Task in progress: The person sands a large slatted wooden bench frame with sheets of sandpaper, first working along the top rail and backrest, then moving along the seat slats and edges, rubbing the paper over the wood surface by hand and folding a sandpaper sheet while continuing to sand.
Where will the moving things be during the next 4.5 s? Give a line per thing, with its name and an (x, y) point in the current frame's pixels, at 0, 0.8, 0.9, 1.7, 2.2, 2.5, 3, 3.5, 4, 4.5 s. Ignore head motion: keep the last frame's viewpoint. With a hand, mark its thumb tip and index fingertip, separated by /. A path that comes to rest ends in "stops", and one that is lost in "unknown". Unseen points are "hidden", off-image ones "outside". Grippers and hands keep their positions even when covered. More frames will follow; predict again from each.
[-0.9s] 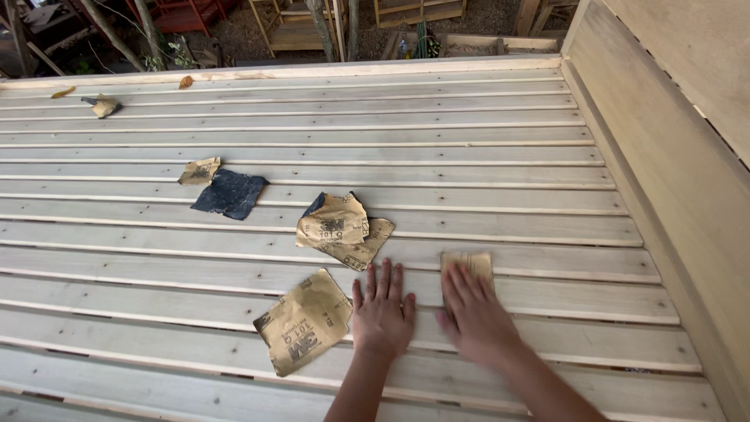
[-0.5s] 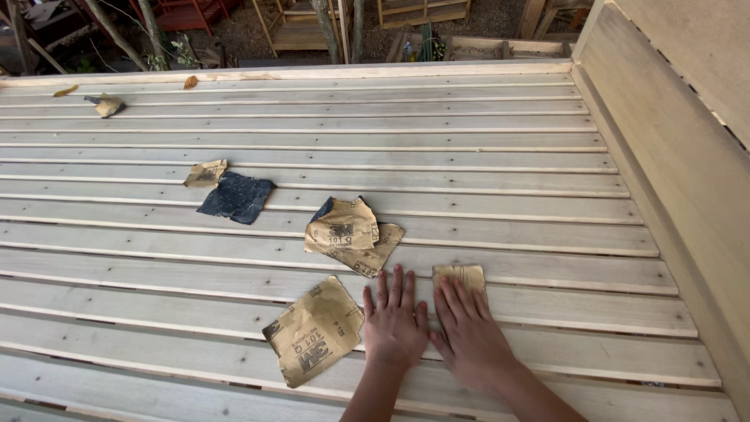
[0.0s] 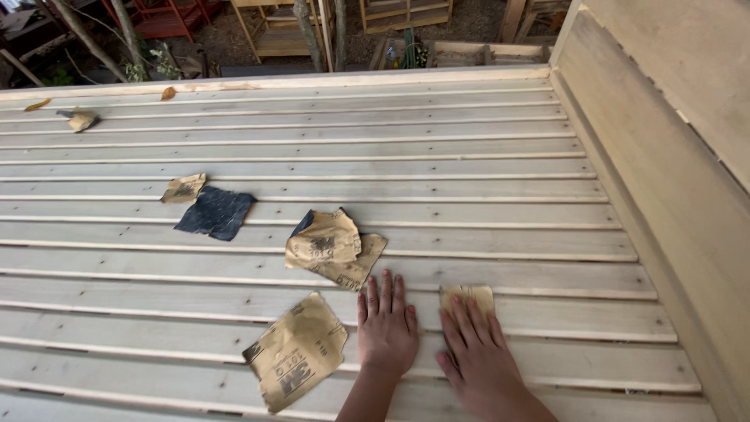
small tan folded sandpaper sheet: (468, 308) (517, 196) (575, 188) (521, 225) stops
left hand: (411, 305)/(396, 273) (444, 254)/(428, 228) (444, 253)/(428, 227) (448, 304)/(431, 270) (439, 352)/(419, 300) (440, 361)/(414, 304) (448, 368)/(424, 307) (450, 373)/(426, 311) unknown
right hand: (433, 336)/(442, 292) (484, 222)/(496, 193) (512, 207)/(533, 184) (469, 299)/(472, 264) (477, 343)/(493, 286) (481, 362)/(503, 297) unknown

